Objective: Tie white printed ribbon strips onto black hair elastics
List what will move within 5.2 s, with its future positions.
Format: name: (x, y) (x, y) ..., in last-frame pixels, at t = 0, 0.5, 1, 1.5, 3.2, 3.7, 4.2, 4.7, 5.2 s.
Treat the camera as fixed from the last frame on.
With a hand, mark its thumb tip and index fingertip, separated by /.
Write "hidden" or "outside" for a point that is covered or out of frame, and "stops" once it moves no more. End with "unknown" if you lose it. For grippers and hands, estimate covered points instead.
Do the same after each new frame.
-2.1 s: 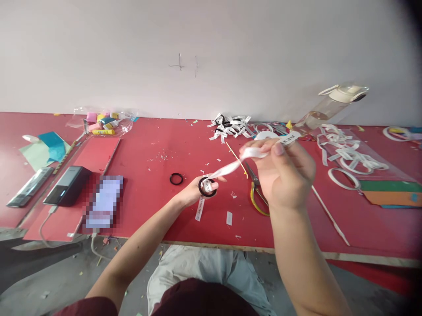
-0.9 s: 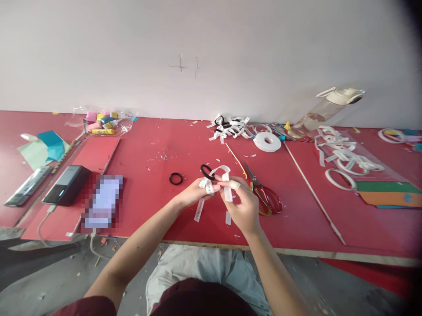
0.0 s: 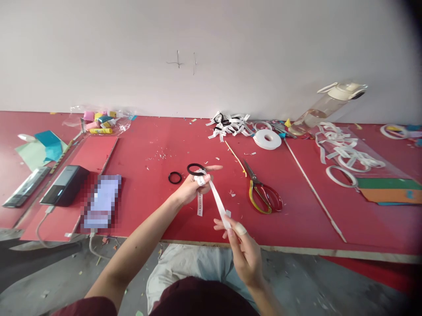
white printed ribbon strip: (215, 195) (207, 190) (202, 184) (205, 185) (203, 184) (206, 184) stops
black hair elastic: (196, 169) (190, 173) (190, 175) (192, 176) (192, 174) (195, 174) (192, 174) (196, 177) (196, 178)
left hand: (212, 176)/(222, 172) (206, 170)/(219, 168) (208, 170)/(220, 169) (212, 170)/(222, 171) (214, 171)/(218, 176) (215, 172)/(218, 179) (211, 169)/(216, 179) (214, 172)/(222, 181) (214, 174)/(224, 182)
right hand: (231, 232)/(224, 215) (211, 208)/(205, 207) (201, 200)/(196, 199) (198, 203)/(196, 200) (275, 188)/(249, 164) unknown

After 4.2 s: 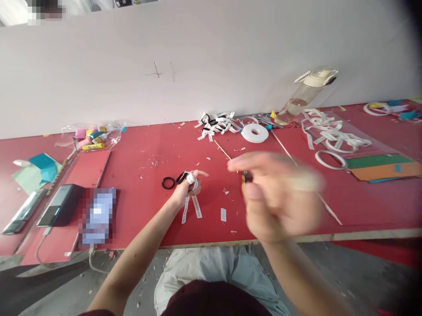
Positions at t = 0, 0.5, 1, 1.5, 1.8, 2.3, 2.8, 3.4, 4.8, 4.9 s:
white printed ribbon strip: (194, 185) (198, 186) (197, 187) (197, 186) (196, 186) (196, 186) (194, 181) (197, 184) (213, 184) (215, 184)
black hair elastic: (181, 178) (185, 181) (185, 182) (184, 181) (183, 180) (186, 181) (183, 181) (184, 183) (201, 186) (201, 185)
left hand: (198, 171)/(205, 180) (201, 174)/(211, 181) (201, 176)/(213, 182) (199, 174)/(211, 179) (197, 172)/(209, 178) (201, 174)/(214, 181) (198, 172)/(212, 176) (201, 171)/(216, 175) (218, 196)/(220, 188) (216, 194)/(219, 185)
right hand: (239, 180)/(236, 161) (191, 201)/(192, 200) (194, 198)/(193, 199) (194, 197)/(193, 199) (194, 197)/(194, 198) (202, 188)/(198, 186) (200, 189)/(194, 186) (200, 188)/(196, 186) (227, 178)/(222, 176) (233, 181)/(228, 179)

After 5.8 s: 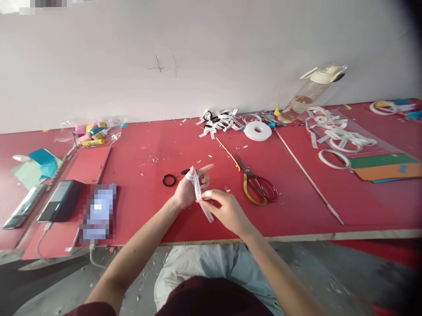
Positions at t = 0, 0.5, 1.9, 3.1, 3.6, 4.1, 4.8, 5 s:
white printed ribbon strip: (197, 186) (198, 185) (202, 185) (202, 187) (199, 188) (201, 190) stops
black hair elastic: (185, 172) (189, 176) (191, 181) (191, 180) (189, 178) (200, 190) (222, 188) (218, 193)
left hand: (196, 164)/(212, 165) (199, 167)/(218, 170) (207, 172)/(222, 179) (207, 174)/(214, 168) (208, 175)/(215, 167) unknown
right hand: (201, 200)/(198, 200) (201, 188)/(196, 189) (208, 185)/(203, 187) (203, 195)/(207, 185) (208, 216)/(202, 210) (207, 188)/(197, 181) (219, 186)/(219, 186) (213, 191)/(211, 187)

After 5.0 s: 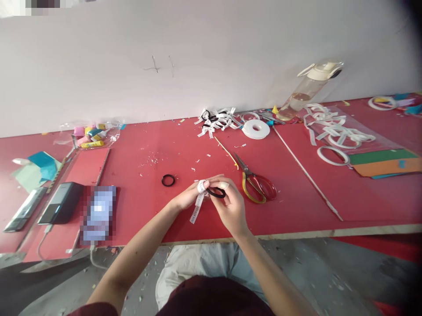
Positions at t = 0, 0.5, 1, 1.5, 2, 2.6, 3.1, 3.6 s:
white printed ribbon strip: (200, 191) (200, 188) (196, 184) (198, 183) (196, 184) (198, 193) (197, 189) (205, 192)
black hair elastic: (216, 192) (213, 196) (206, 186) (208, 180) (207, 179) (205, 186) (206, 183) (214, 188)
left hand: (207, 181)/(222, 179) (207, 178)/(220, 180) (197, 168)/(214, 167) (200, 173)/(212, 166) (203, 178)/(212, 166) (209, 192)/(209, 165) (202, 178)/(212, 172) (214, 192)/(219, 177)
right hand: (212, 191)/(209, 187) (211, 198)/(211, 176) (197, 203)/(196, 198) (198, 194)/(200, 193) (199, 195)/(199, 199) (207, 209)/(207, 220) (208, 213)/(208, 224) (215, 193)/(213, 186)

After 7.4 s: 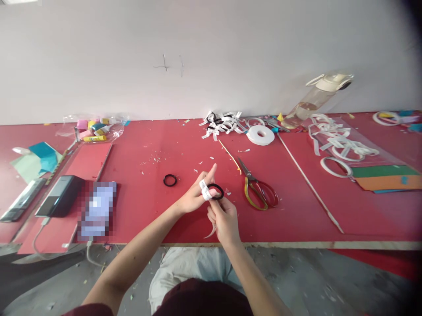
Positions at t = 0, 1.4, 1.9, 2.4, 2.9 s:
left hand: (216, 192)/(217, 164) (219, 208)/(216, 165) (214, 203)/(210, 162) stops
right hand: (210, 195)/(208, 201) (211, 200)/(211, 203) (207, 197)/(207, 201) (206, 198)/(206, 204) (203, 200)/(210, 206)

